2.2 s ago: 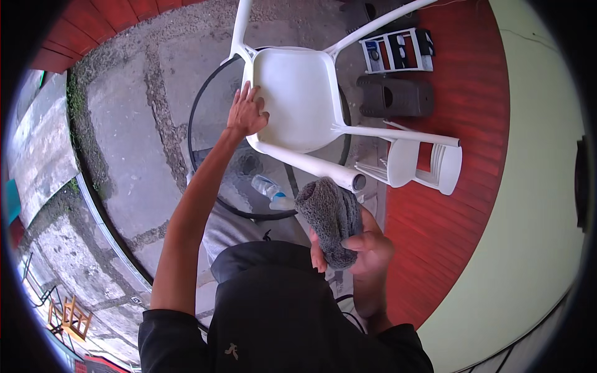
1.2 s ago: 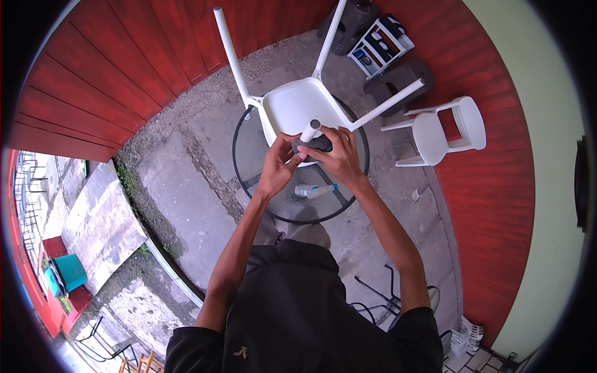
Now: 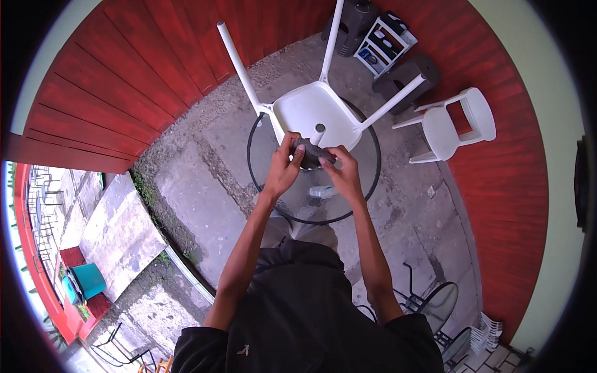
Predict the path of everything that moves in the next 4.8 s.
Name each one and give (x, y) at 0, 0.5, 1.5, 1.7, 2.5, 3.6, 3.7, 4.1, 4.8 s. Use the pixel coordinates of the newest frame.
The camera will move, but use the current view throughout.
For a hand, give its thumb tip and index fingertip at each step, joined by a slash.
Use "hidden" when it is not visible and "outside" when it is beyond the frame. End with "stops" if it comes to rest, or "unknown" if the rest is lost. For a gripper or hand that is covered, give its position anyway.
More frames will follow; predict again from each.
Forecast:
white plastic chair: (313, 115) (313, 115) (305, 112) (306, 111) (310, 112) (305, 118) (304, 118) (302, 120) (309, 121)
gray cleaning cloth: (312, 154) (315, 146) (310, 144) (309, 144) (314, 147) (314, 141) (325, 142) (329, 153) (332, 155)
left hand: (302, 146)/(300, 141) (303, 143)/(300, 138) (302, 140)/(302, 136) (304, 140)/(307, 137) (300, 139)/(307, 132) (306, 137)/(317, 148) (304, 138)/(316, 150) (305, 138)/(317, 152) (312, 146)/(322, 160)
right hand: (319, 161)/(322, 150) (324, 148)/(332, 135) (310, 153)/(312, 136) (310, 153)/(310, 135) (300, 140)/(306, 127) (306, 141)/(322, 146) (309, 140)/(324, 145) (317, 138)/(337, 138) (326, 136)/(336, 146)

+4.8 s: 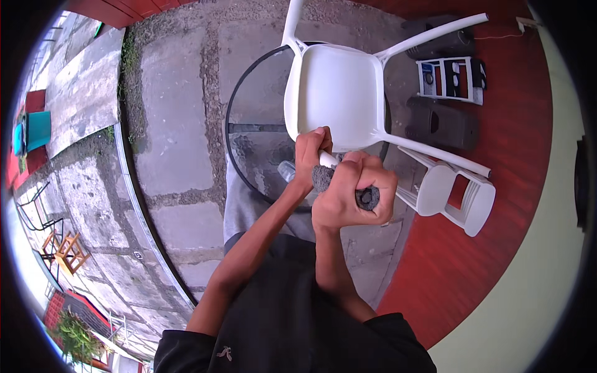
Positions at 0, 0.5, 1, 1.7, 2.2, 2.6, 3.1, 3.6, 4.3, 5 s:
gray cleaning cloth: (341, 186) (327, 181) (310, 166) (321, 170) (348, 201) (345, 208) (342, 213) (341, 203) (340, 174) (324, 152)
left hand: (320, 129)/(319, 151) (331, 166)/(333, 153) (315, 142)/(314, 137) (304, 131)/(315, 134) (307, 134)/(307, 150) (302, 125)/(311, 129) (298, 117)/(303, 120) (305, 149)/(311, 146) (255, 169)/(255, 158) (278, 86)/(281, 62)
right hand: (353, 153)/(355, 179) (319, 156)/(327, 173) (296, 155)/(328, 153) (312, 131)/(321, 134) (373, 193)/(355, 187) (355, 204)/(353, 195) (346, 210)/(349, 203) (342, 199)/(347, 188) (336, 174)/(339, 169) (326, 150)/(328, 146)

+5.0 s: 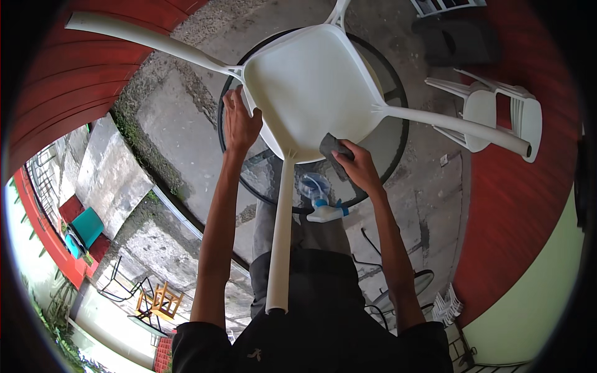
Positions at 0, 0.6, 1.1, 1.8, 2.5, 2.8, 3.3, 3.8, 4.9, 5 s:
white plastic chair: (310, 91) (308, 81) (308, 92) (305, 99) (308, 103) (306, 103) (303, 112) (294, 130) (278, 127) (277, 125)
gray cleaning cloth: (334, 153) (296, 155) (289, 168) (277, 261) (276, 301) (350, 279) (320, 260) (366, 252) (335, 234) (335, 235)
left hand: (254, 109)/(241, 85) (187, 58)/(175, 46) (182, 37)/(182, 43) (173, 64)/(173, 70) (176, 62)/(175, 68) (177, 62)/(178, 66) (168, 98)/(166, 103) (191, 191)/(196, 188) (238, 233)/(243, 211) (238, 232)/(246, 214)
right hand: (334, 152)/(337, 143) (301, 163)/(291, 146) (293, 198)/(278, 181) (302, 298)/(267, 272) (305, 319)/(274, 304) (365, 296)/(353, 262) (299, 265)/(306, 239) (350, 248)/(358, 236) (331, 237)/(339, 221) (331, 235)/(340, 221)

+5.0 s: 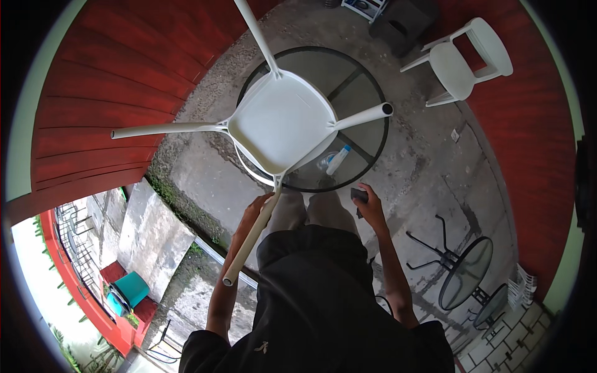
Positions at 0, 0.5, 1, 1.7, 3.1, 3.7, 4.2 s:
gray cleaning cloth: (359, 199) (305, 196) (268, 180) (249, 209) (261, 260) hidden hidden
clear spray bottle with blue and white nozzle: (333, 161) (333, 161) (333, 161) (333, 161) (337, 221) (332, 225) (337, 172)
left hand: (269, 214)/(273, 197) (293, 197)/(295, 178) (273, 175)/(268, 177) (257, 205)/(256, 208) (254, 252)/(254, 249) (270, 228)/(260, 216) (270, 217)/(269, 212)
right hand: (355, 199)/(359, 185) (306, 196)/(309, 188) (316, 185)/(336, 178) (314, 209)/(327, 193) (336, 209)/(335, 202) (328, 213)/(328, 206) (328, 170)/(329, 161)

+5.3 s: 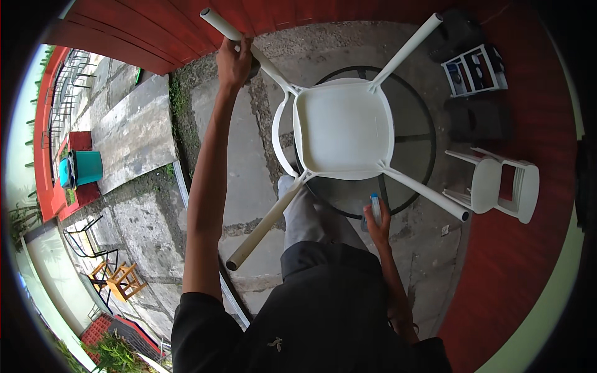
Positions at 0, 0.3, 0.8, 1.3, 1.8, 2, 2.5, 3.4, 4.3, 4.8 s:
gray cleaning cloth: (253, 69) (261, 74) (255, 183) (254, 202) (254, 220) (279, 218) (317, 208) (383, 182) (314, 169) (329, 184)
clear spray bottle with blue and white nozzle: (372, 213) (365, 214) (351, 219) (344, 219) (355, 223) (399, 206) (403, 196) stops
left hand: (252, 38)/(242, 36) (256, 37)/(257, 38) (262, 165)/(255, 171) (235, 207)/(234, 206) (257, 215)/(254, 216) (278, 224)/(277, 219) (327, 212)/(320, 203) (342, 147)/(355, 108) unknown
right hand: (366, 208)/(369, 202) (361, 208)/(364, 204) (356, 208)/(359, 205) (351, 204)/(350, 205) (362, 209)/(366, 204) (402, 196)/(414, 195) (384, 208)/(415, 203) (374, 187)/(377, 188) (302, 181)/(307, 179) (323, 193)/(322, 192)

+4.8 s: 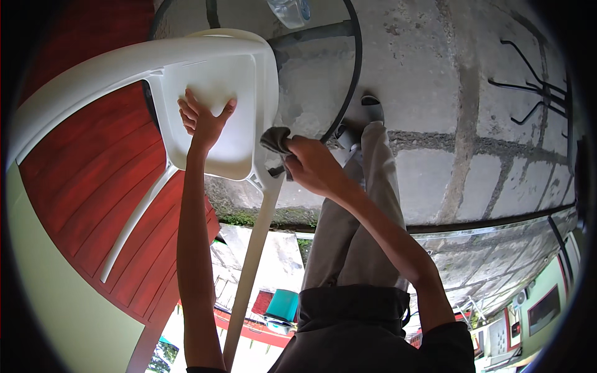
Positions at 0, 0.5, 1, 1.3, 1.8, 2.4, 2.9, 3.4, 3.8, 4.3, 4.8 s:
gray cleaning cloth: (277, 144) (271, 58) (263, 153) (268, 147) (260, 79) (260, 150) (256, 77) (261, 90) (260, 146) (268, 139) (263, 103)
right hand: (290, 158)/(292, 156) (278, 81)/(281, 76) (269, 177)/(272, 171) (277, 157)/(282, 161) (266, 99)/(271, 103) (259, 167)/(261, 164) (259, 85)/(266, 96) (266, 105)/(273, 101) (264, 154)/(270, 145) (264, 146)/(272, 146) (264, 112)/(270, 105)

